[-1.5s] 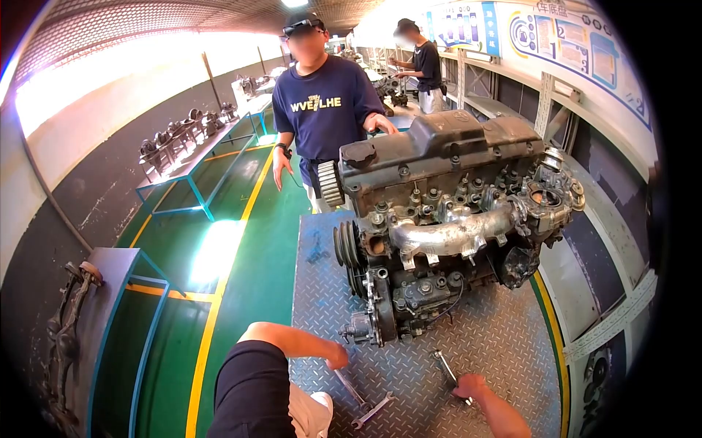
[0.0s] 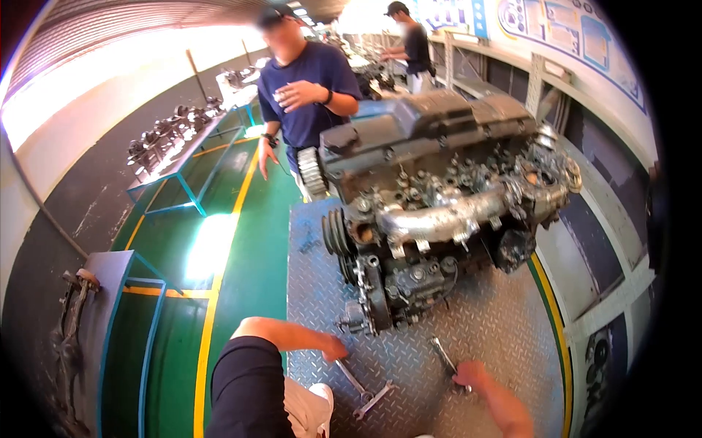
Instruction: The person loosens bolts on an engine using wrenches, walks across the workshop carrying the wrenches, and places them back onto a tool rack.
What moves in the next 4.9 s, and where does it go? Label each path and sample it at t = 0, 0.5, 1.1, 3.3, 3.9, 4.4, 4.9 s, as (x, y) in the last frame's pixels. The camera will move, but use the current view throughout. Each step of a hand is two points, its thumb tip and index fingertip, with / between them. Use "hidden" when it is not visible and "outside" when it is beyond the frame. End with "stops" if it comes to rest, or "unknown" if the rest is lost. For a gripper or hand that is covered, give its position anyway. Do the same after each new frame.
long silver combination wrench: (451, 365) (447, 364) (442, 365) outside (182, 274) (169, 212) (173, 183)
silver combination wrench: (349, 376) (352, 373) (364, 376) (156, 397) (151, 265) (164, 226) (172, 184)
short silver open-end wrench: (375, 400) (375, 400) (375, 400) hidden (159, 275) (169, 236) (174, 195)
left hand: (330, 358)/(332, 356) (336, 355)/(341, 352) (356, 364)/(359, 361) (162, 399)/(159, 402) (152, 271)/(149, 276) (164, 228)/(165, 234) (169, 182)/(172, 189)
right hand: (454, 379)/(462, 376) (454, 379)/(460, 377) (441, 378)/(444, 385) outside (177, 276)/(182, 293) (167, 210)/(167, 216) (171, 180)/(172, 184)

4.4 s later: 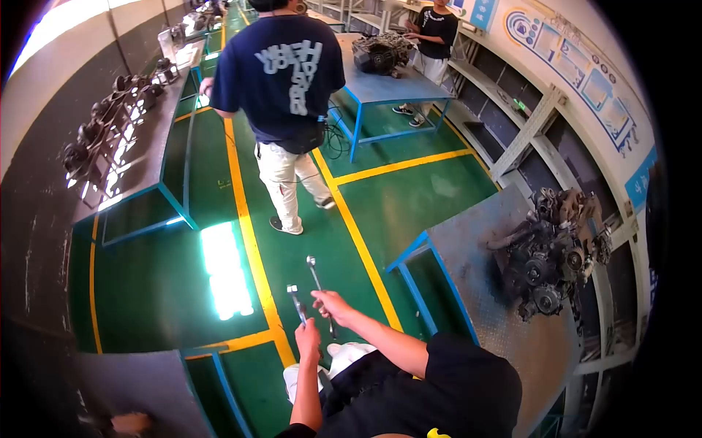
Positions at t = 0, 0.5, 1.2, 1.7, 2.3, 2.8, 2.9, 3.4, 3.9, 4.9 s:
long silver combination wrench: (321, 295) (261, 229) (253, 128) (251, 101) (251, 83) (243, 60) (248, 69) (249, 69) (254, 33) (271, 28)
silver combination wrench: (302, 315) (258, 230) (253, 127) (251, 100) (250, 83) (242, 60) (247, 70) (251, 49) (254, 33) (270, 29)
short silver open-end wrench: (304, 322) (261, 246) (253, 140) hidden hidden hidden hidden hidden hidden hidden
left hand: (311, 320)/(317, 328) (251, 229)/(256, 239) (215, 129)/(216, 131) (172, 156)/(171, 163) (184, 93)/(184, 96) (196, 84)/(195, 86) (200, 85)/(199, 87) (205, 68)/(204, 70) (217, 52)/(217, 54) (236, 30)/(236, 32)
right hand: (315, 293)/(318, 303) (252, 222)/(254, 230) (249, 127)/(251, 130) (262, 156)/(263, 159) (249, 84)/(251, 86) (241, 60)/(244, 61) (245, 70)/(249, 71) (246, 69)/(248, 71) (252, 33)/(254, 35) (270, 28)/(272, 29)

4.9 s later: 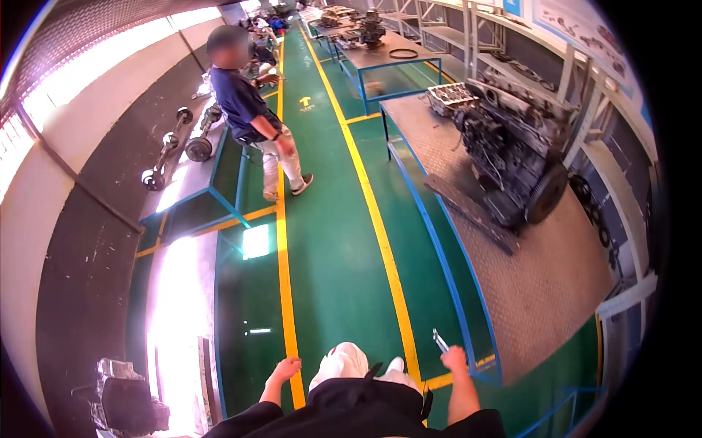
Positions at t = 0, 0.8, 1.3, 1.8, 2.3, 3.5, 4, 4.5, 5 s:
long silver combination wrench: (445, 349) (424, 274) (382, 150) (377, 128) hidden hidden (332, 52) (329, 50) (327, 49)
silver combination wrench: (443, 349) (404, 206) (381, 150) (376, 128) hidden hidden (331, 52) (329, 50) (326, 49)
left hand: (298, 363)/(300, 361) (314, 230)/(315, 235) (310, 183)/(310, 187) (302, 156)/(302, 162) (304, 113)/(302, 118) unknown
right hand: (443, 356)/(450, 355) (426, 282)/(434, 284) (380, 151)/(385, 154) (373, 129)/(381, 131) (375, 118)/(380, 121) unknown

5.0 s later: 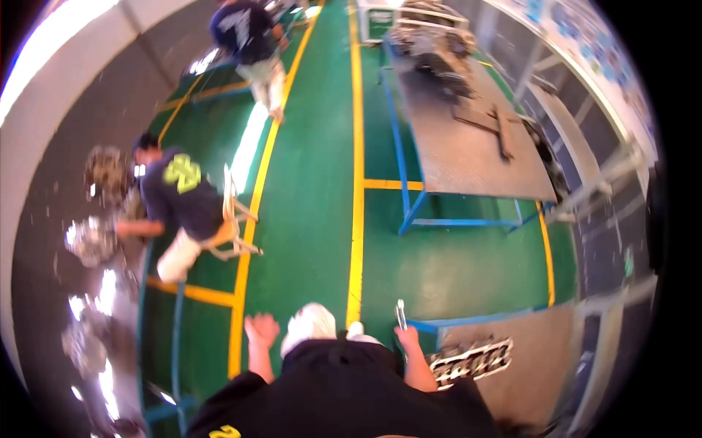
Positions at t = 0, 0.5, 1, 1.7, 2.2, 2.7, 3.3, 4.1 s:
long silver combination wrench: (404, 323) (422, 231) (398, 98) (324, 40) (299, 38) (283, 36) (281, 27) (260, 23)
silver combination wrench: (401, 323) (419, 230) (395, 99) (321, 41) (295, 40) (281, 37) (280, 28) (259, 24)
short silver open-end wrench: hidden (424, 243) (392, 107) (324, 46) (302, 40) (286, 36) (283, 27) (264, 22)
left hand: (252, 316)/(261, 312) (249, 138)/(263, 124) (297, 75)/(309, 72) (284, 51)/(292, 51) (296, 37)/(301, 40) (280, 34)/(282, 37) (278, 24)/(281, 28) (258, 24)/(262, 23)
right hand: (397, 330)/(402, 334) (414, 230)/(418, 234) (393, 96)/(393, 100) (327, 37)/(320, 41) (297, 37)/(298, 41) (281, 35)/(284, 38) (280, 30)/(282, 31) (262, 21)/(261, 22)

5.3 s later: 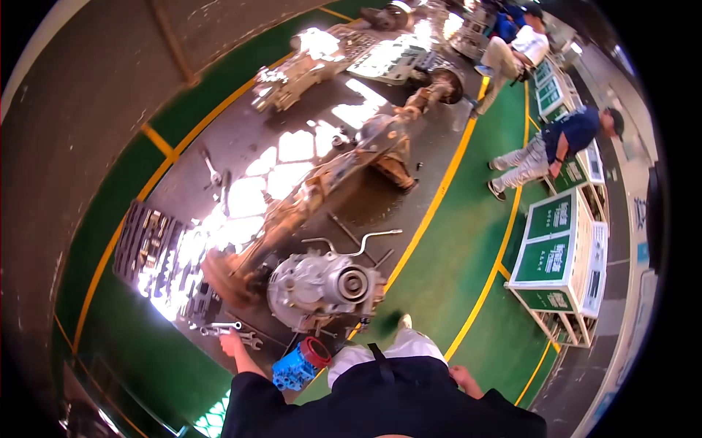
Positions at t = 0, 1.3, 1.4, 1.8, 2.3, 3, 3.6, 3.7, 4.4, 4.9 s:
left hand: (231, 330)/(226, 339) (531, 191)/(530, 192) (552, 198)/(552, 204) (582, 204)/(583, 206) (573, 167)/(573, 172) (534, 125)/(532, 124) (540, 103)/(538, 103) (541, 99)/(539, 99) (532, 79)/(530, 79) (530, 73)/(529, 73)
right hand: (450, 370)/(448, 374) (554, 193)/(549, 189) (562, 197)/(560, 193) (575, 200)/(571, 193) (581, 164)/(578, 162) (571, 187)/(575, 194) (574, 138)/(576, 143) (572, 133)/(574, 138) (576, 133)/(579, 137) (565, 115)/(565, 119)

